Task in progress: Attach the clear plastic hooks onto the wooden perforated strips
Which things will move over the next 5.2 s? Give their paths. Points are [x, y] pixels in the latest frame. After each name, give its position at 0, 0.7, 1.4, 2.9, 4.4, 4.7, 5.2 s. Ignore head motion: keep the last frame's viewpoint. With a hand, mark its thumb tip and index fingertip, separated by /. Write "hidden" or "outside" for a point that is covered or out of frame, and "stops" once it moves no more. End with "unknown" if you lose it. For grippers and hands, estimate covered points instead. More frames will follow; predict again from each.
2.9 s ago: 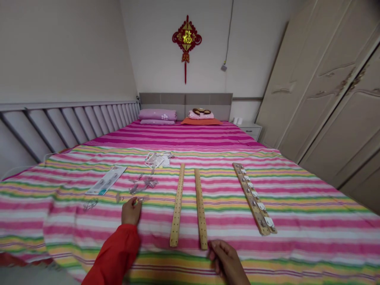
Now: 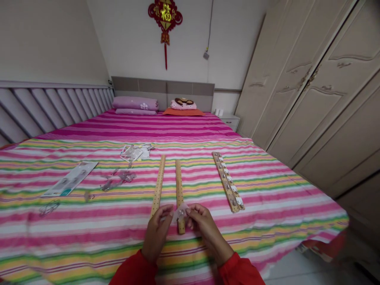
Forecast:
clear plastic adhesive hook: [180, 213] [181, 214] [181, 219] [182, 222] stops
clear plastic adhesive hook: hidden hidden hidden hidden [125, 179] [126, 188] [135, 197]
left hand: [174, 212]/[173, 208] [180, 213]/[178, 215] [180, 218]/[177, 219] [180, 209]/[178, 217] [133, 182]/[132, 181] [134, 191]/[130, 191] [139, 203]/[137, 203]
right hand: [187, 208]/[187, 212] [184, 207]/[184, 206] [184, 210]/[184, 210] [183, 208]/[187, 222] [189, 203]/[190, 211] [189, 204]/[190, 211] [157, 197]/[154, 198]

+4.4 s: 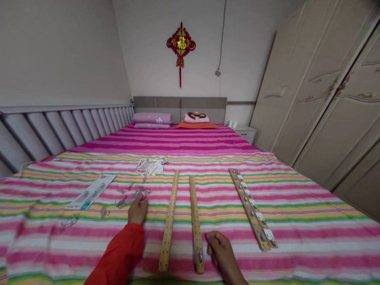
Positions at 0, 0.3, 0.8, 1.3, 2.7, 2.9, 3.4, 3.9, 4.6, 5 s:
clear plastic adhesive hook: [140, 195] [140, 206] [149, 216] [152, 216] [194, 235] [195, 234] [199, 226] [198, 226] [197, 227] [197, 229]
left hand: [147, 199]/[146, 197] [148, 211]/[144, 209] [152, 225]/[151, 223] [152, 228]/[152, 226] [192, 244]/[193, 227] [193, 235]/[194, 230] [199, 221]/[198, 221] [197, 223]/[193, 221] stops
right hand: [206, 231]/[208, 241] [207, 232]/[208, 241] [172, 220]/[169, 220] [160, 212]/[157, 214] [195, 233]/[197, 237] [197, 237]/[196, 241] [204, 225]/[204, 229] stops

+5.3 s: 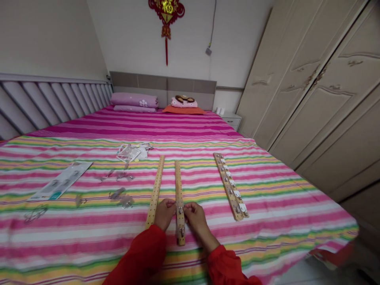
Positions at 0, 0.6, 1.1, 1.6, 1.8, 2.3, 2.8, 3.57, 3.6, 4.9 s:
clear plastic adhesive hook: [126, 202] [126, 202] [126, 202] [126, 202] [124, 202] [127, 202] [151, 198] [174, 210] [174, 210] [179, 191]
left hand: [177, 204]/[175, 203] [177, 202]/[175, 203] [120, 201]/[119, 198] [116, 208]/[117, 200] [117, 207]/[119, 202] [114, 206]/[115, 203] [115, 208]/[111, 202] [170, 208]/[171, 207] [171, 209]/[172, 207] [178, 189]/[176, 191]
right hand: [183, 207]/[185, 208] [183, 208]/[185, 207] [188, 204]/[187, 208] [140, 198]/[136, 197] [129, 199]/[121, 197] [134, 198]/[130, 201] [156, 196]/[158, 197] [180, 206]/[180, 206] [180, 205]/[181, 205] [182, 190]/[181, 190]

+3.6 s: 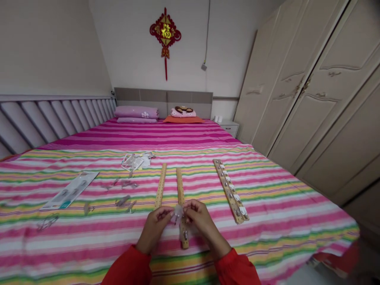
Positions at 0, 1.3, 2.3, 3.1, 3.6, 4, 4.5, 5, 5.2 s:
clear plastic adhesive hook: [178, 214] [181, 197] stops
clear plastic adhesive hook: hidden hidden hidden [125, 200] [123, 203] [123, 202] [151, 197] [178, 200] [179, 201]
left hand: [175, 212]/[175, 211] [180, 195]/[178, 196] [180, 194]/[177, 197] [178, 192]/[176, 198] [126, 214]/[124, 210] [120, 209]/[119, 208] [152, 207]/[152, 201] [179, 209]/[177, 207] [180, 211]/[180, 208]
right hand: [183, 209]/[183, 208] [185, 196]/[183, 195] [184, 196]/[184, 195] [185, 195]/[185, 197] [187, 195]/[187, 198] [191, 198]/[190, 199] [182, 201]/[182, 202] [179, 205]/[179, 207] [182, 204]/[183, 207]

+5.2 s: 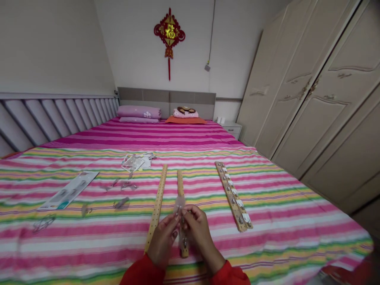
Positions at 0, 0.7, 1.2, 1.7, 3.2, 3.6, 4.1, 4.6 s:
clear plastic adhesive hook: [179, 206] [182, 188] [181, 186] [181, 189] stops
left hand: [180, 217]/[180, 213] [181, 187]/[180, 187] [180, 187]/[178, 189] [179, 188]/[178, 189] unknown
right hand: [183, 209]/[183, 212] [186, 188]/[187, 190] [184, 188]/[185, 189] [184, 188]/[185, 190] [184, 189]/[186, 191] [185, 188]/[186, 192] [189, 188]/[190, 192] [134, 205]/[131, 207]

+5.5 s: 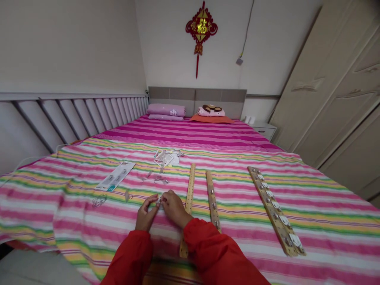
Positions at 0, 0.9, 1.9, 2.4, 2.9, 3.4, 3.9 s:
clear plastic adhesive hook: [159, 199] [171, 193] [194, 202] [200, 216] [207, 217] [216, 223] [214, 186]
left hand: [159, 203]/[157, 200] [157, 201]/[156, 202] [175, 204]/[173, 201] [196, 216]/[195, 213] [203, 216]/[202, 210] [218, 218]/[215, 215] [216, 184]/[212, 185]
right hand: [164, 201]/[160, 203] [170, 190]/[171, 190] [198, 197]/[198, 200] [206, 220]/[202, 219] [218, 219]/[215, 215] [223, 214]/[220, 212] [219, 186]/[219, 188]

